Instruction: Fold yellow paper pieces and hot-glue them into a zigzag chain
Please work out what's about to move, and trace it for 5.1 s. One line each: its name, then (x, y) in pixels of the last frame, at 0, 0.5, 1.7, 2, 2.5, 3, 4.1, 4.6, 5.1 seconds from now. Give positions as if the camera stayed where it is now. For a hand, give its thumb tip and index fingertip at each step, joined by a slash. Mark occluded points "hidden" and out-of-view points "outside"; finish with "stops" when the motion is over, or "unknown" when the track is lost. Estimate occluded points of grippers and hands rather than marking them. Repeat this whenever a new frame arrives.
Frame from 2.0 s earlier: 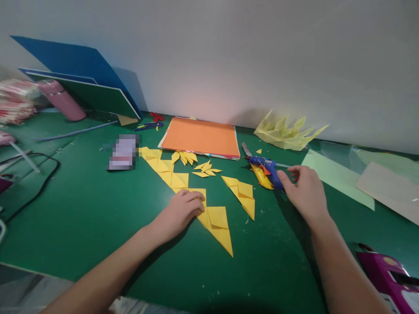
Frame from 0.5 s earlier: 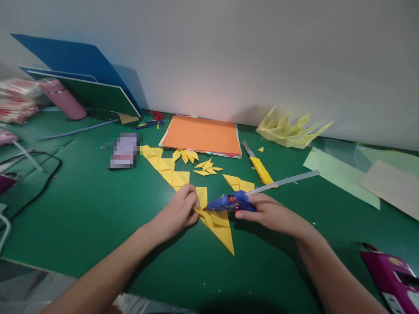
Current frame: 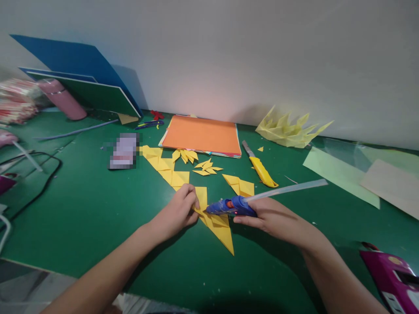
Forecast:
blue hot glue gun: (232, 207) (231, 212) (264, 163) (259, 166) (255, 170) stops
left hand: (193, 210)/(197, 210) (197, 209)/(200, 207) (197, 209)/(202, 210) (198, 210)/(202, 209) (199, 211)/(202, 210) (201, 218)/(203, 210) (202, 220)/(205, 210) (203, 219)/(203, 212) (198, 211)/(196, 206)
right hand: (230, 219)/(234, 219) (230, 224)/(237, 224) (266, 169)/(266, 174) (260, 175)/(258, 176) (218, 227)/(213, 230) (217, 227)/(215, 234) (220, 231)/(217, 232) (215, 247)/(212, 235) (215, 237)/(201, 219)

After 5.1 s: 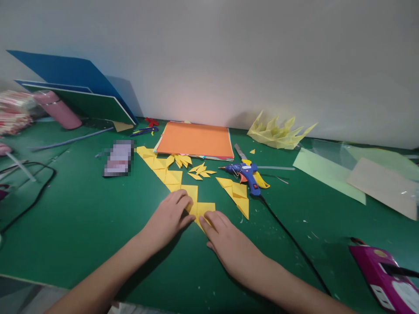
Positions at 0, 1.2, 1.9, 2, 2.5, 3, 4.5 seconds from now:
short folded yellow paper piece: (236, 194) (225, 193) (227, 198) (227, 200) (229, 217) (223, 227) (219, 236)
left hand: (192, 215)/(191, 210) (190, 214)/(190, 212) (188, 215)/(204, 216) (187, 214)/(203, 215) (193, 213)/(197, 221) (205, 234)/(198, 223) (205, 228)/(203, 219)
right hand: (209, 240)/(196, 222) (231, 200)/(230, 195) (230, 202)/(233, 204) (230, 202)/(232, 196) (225, 216)/(222, 202) (217, 224)/(209, 211) (215, 225)/(206, 218)

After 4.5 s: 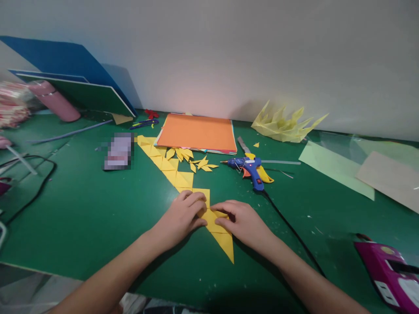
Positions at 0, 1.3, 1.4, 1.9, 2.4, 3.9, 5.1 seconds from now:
blue hot glue gun: (249, 167) (252, 172) (250, 176) (252, 180) (237, 205) (246, 192) (250, 167)
long yellow paper zigzag chain: (178, 179) (184, 185) stops
left hand: (206, 222)/(204, 213) (199, 217)/(209, 213) (200, 217)/(214, 206) (201, 214)/(207, 219) (199, 213)/(201, 219) (202, 212)/(202, 220) (206, 221)/(205, 224)
right hand: (217, 219)/(207, 212) (254, 196)/(251, 190) (251, 197)/(253, 194) (246, 193)/(248, 200) (234, 216)/(237, 217) (243, 203)/(249, 192) (238, 185)/(240, 186)

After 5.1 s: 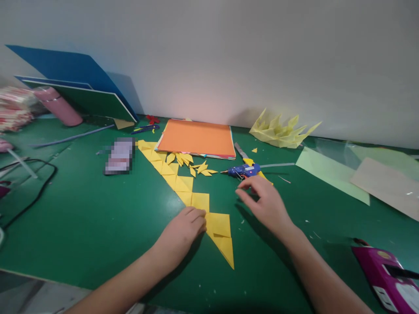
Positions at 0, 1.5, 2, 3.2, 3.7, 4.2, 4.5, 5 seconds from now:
long yellow paper zigzag chain: (185, 189) (190, 190) (187, 194) (177, 211) (182, 210) (185, 211) (186, 214) (184, 220)
short folded yellow paper piece: (221, 234) (232, 224) (226, 238) hidden hidden hidden hidden hidden
left hand: (206, 226)/(205, 228) (187, 200)/(192, 202) (208, 208)/(200, 197) (166, 174)/(163, 178) (177, 194)/(171, 200) (166, 184)/(165, 180) (160, 181)/(160, 183) (147, 171)/(145, 176)
right hand: (237, 190)/(239, 191) (223, 217)/(222, 192) (214, 227)/(210, 198) (228, 207)/(213, 209) (229, 198)/(225, 184) (244, 192)/(237, 183) (242, 205)/(234, 190) (244, 211)/(226, 196)

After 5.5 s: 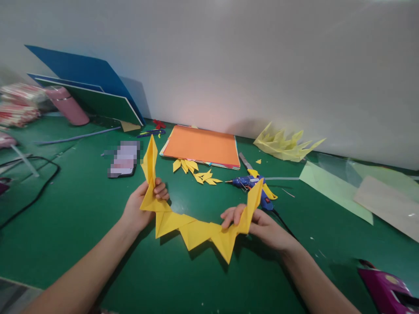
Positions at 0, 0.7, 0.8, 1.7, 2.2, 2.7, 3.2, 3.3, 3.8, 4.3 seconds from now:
long yellow paper zigzag chain: (195, 231) (201, 218) (200, 218) (205, 221) (206, 216) (206, 217) (207, 217) (207, 217) (209, 218) (210, 220)
left hand: (156, 180)/(155, 185) (186, 205)/(180, 210) (184, 203)/(183, 206) (191, 219)/(192, 209) (193, 218)/(195, 207) (192, 223)/(194, 211) (190, 225)/(195, 213) (191, 223)/(201, 213) (206, 226)/(203, 222) (208, 227)/(203, 225)
right hand: (239, 223)/(236, 226) (230, 214)/(234, 223) (227, 216)/(228, 220) (221, 229)/(213, 228) (221, 218)/(219, 217) (223, 214)/(222, 219) (223, 213)/(217, 215) (222, 213)/(216, 214) (224, 213)/(221, 217) (223, 212)/(221, 217)

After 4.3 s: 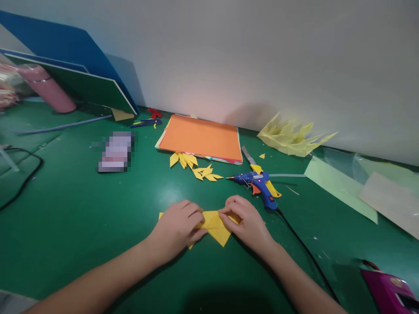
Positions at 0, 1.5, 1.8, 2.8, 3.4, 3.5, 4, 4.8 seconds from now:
blue hot glue gun: (257, 181) (262, 180) (247, 193) (241, 214) (238, 219) (238, 219) (241, 214) (242, 220)
left hand: (206, 227)/(201, 225) (197, 221)/(201, 229) (204, 229)/(200, 230) (193, 215)/(194, 220) (193, 215)/(195, 220) (193, 215)/(195, 220) (194, 215)/(195, 220) (202, 221)/(208, 221)
right hand: (223, 212)/(220, 216) (263, 196)/(260, 193) (245, 215)/(247, 211) (243, 225)/(234, 226) (236, 229)/(234, 229) (237, 229)/(236, 230) (238, 222)/(239, 222) (243, 227)/(244, 224)

